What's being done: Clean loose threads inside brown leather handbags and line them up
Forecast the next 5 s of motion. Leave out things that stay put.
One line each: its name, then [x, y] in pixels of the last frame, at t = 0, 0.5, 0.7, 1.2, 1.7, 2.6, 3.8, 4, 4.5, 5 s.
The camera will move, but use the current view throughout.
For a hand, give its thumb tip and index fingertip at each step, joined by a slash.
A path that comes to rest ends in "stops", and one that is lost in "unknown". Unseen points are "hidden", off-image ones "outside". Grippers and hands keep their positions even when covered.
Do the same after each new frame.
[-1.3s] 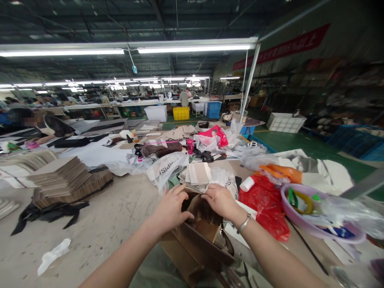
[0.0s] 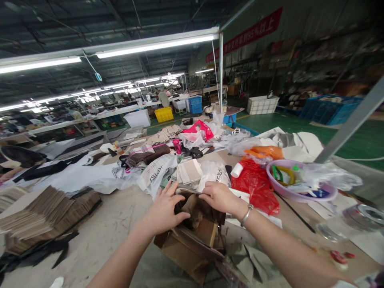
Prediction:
left hand: [186, 216]/[185, 204] [188, 193]/[188, 197] [188, 193]/[188, 195] [189, 191]/[186, 195] [187, 191]/[186, 193] [171, 204]/[178, 185] [180, 187]/[179, 190] [179, 187]/[179, 190] [180, 189]/[179, 186] [163, 204]/[171, 192]
right hand: [201, 196]/[206, 199] [203, 197]/[209, 200] [202, 196]/[208, 200] [201, 196]/[208, 201] [192, 196]/[197, 193] [192, 192]/[198, 194] [192, 192]/[200, 196] [190, 197]/[196, 194] [185, 188]/[192, 191] [185, 193]/[191, 195]

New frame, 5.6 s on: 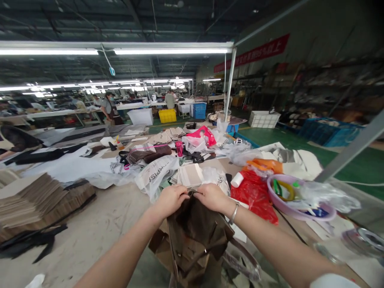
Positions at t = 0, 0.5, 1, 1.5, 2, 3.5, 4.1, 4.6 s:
brown leather handbag: [192, 240] [193, 240] [194, 241] [192, 240] [192, 241] [195, 234] [192, 236] [185, 234]
left hand: [187, 197]/[187, 197] [186, 193]/[185, 197] [186, 194]/[185, 197] [186, 195]/[185, 196] [180, 203]/[180, 203] [186, 194]/[184, 199] [184, 205]/[186, 196] [176, 200]/[178, 202]
right hand: [195, 194]/[198, 198] [194, 202]/[198, 195] [192, 198]/[196, 195] [194, 192]/[195, 195] [195, 193]/[194, 195] [195, 201]/[191, 190] [191, 189]/[189, 191] [190, 191]/[188, 194]

